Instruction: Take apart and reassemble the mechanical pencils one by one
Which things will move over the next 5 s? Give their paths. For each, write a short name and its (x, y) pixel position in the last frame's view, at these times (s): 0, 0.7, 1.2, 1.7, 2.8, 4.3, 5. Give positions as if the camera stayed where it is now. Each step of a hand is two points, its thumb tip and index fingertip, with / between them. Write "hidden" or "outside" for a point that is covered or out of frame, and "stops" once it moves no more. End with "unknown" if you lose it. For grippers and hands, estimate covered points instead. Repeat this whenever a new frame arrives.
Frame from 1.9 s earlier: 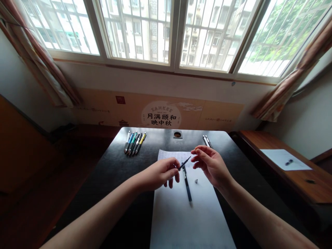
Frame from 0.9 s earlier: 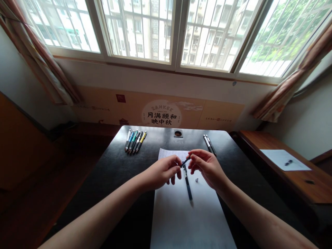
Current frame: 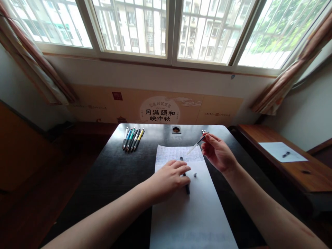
black mechanical pencil barrel: (185, 176) (172, 157) (172, 159) (174, 160) (167, 155) (163, 151) (165, 151)
thin inner tube of black pencil: (197, 144) (202, 140) (197, 143) (189, 150) hidden hidden hidden
small silver cone tip: (195, 174) (195, 174) (195, 174) (195, 174) (195, 174) (175, 198) (176, 194)
left hand: (186, 184)/(189, 184) (175, 158)/(178, 159) (177, 159)/(176, 163) (177, 160)/(177, 164) (170, 148)/(172, 150) (165, 145)/(168, 146) (167, 145)/(171, 149)
right hand: (206, 135)/(204, 135) (211, 135)/(208, 134) (209, 136)/(207, 135) (196, 147)/(194, 146) (199, 177)/(194, 172) (178, 202)/(175, 198) (178, 198)/(176, 195)

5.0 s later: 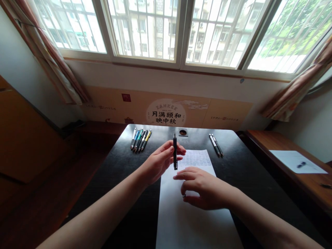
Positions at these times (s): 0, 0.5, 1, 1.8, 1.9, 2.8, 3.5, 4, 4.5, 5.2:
black mechanical pencil barrel: (175, 153) (178, 160) (186, 169) (181, 166) (183, 167) (181, 165) (184, 160) (181, 154) (184, 166) (196, 162)
small silver cone tip: (184, 197) (200, 159) (202, 160) (195, 166) hidden hidden hidden hidden hidden hidden
left hand: (177, 147)/(180, 151) (184, 155)/(184, 159) (191, 169)/(190, 174) (184, 169)/(187, 169) (184, 170)/(186, 170) (184, 168)/(186, 165) (180, 161)/(180, 161) (176, 148)/(172, 142) (181, 151)/(179, 144) (172, 164)/(176, 156)
right hand: (185, 201)/(183, 199) (199, 163)/(199, 160) (203, 165)/(201, 160) (194, 167)/(197, 171) (196, 161)/(200, 177) (193, 165)/(194, 167) (196, 157)/(201, 171) (193, 158)/(197, 173) (185, 179)/(182, 159) (194, 171)/(197, 139)

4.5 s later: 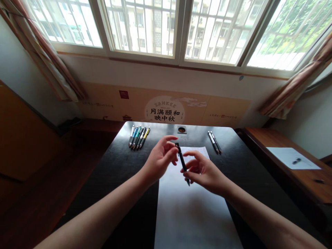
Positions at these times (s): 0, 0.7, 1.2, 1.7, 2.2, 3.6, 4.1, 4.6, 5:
black mechanical pencil barrel: (183, 163) (195, 158) (196, 159) (225, 159) (207, 163) (208, 168) (209, 167) (211, 166) (228, 149)
white paper sheet with scribbles: (192, 196) (192, 196) (196, 205) (197, 206) (196, 202) stops
left hand: (180, 148)/(178, 141) (171, 161)/(175, 153) (172, 173)/(176, 165) (179, 185)/(184, 161) (179, 187)/(185, 161) (179, 186)/(187, 167) (179, 186)/(187, 167) (179, 186)/(187, 167) (180, 174)/(183, 158)
right hand: (184, 176)/(181, 156) (193, 168)/(196, 136) (196, 167)/(197, 135) (223, 147)/(200, 151) (197, 168)/(197, 167) (199, 173)/(200, 176) (198, 173)/(200, 176) (200, 169)/(201, 172) (220, 139)/(212, 134)

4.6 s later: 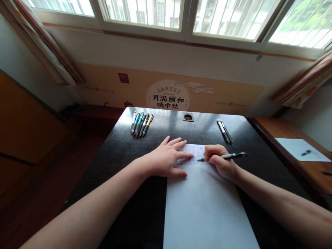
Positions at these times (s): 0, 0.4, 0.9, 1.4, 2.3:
black mechanical pencil barrel: (223, 157) (248, 139) (241, 128) (238, 122) (234, 125)
left hand: (186, 177)/(194, 157) (186, 164)/(190, 147) (172, 130)/(176, 130) (175, 135)/(178, 133) (175, 140)/(178, 139)
right hand: (210, 160)/(211, 163) (239, 127)/(229, 121) (253, 118)/(233, 123) (239, 122)/(234, 115) (236, 127)/(233, 124)

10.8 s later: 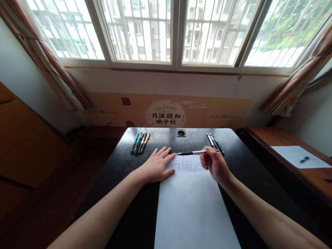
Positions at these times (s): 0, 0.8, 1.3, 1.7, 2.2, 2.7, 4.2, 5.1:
white mechanical pencil with black grip: (196, 153) (196, 151) (190, 157) (189, 158) (196, 164) (196, 163) (200, 163) (216, 153)
left hand: (174, 172)/(176, 156) (169, 157)/(169, 145) (174, 160)/(170, 165) (174, 157)/(167, 168) (181, 168)/(174, 173) (181, 169)/(177, 171) (180, 166)/(178, 170) (169, 157)/(169, 161)
right hand: (204, 149)/(206, 160) (203, 149)/(206, 159) (197, 154)/(198, 165) (197, 155)/(197, 164) (192, 157)/(200, 176) (192, 156)/(190, 161) (191, 163)/(192, 163) (208, 144)/(206, 150)

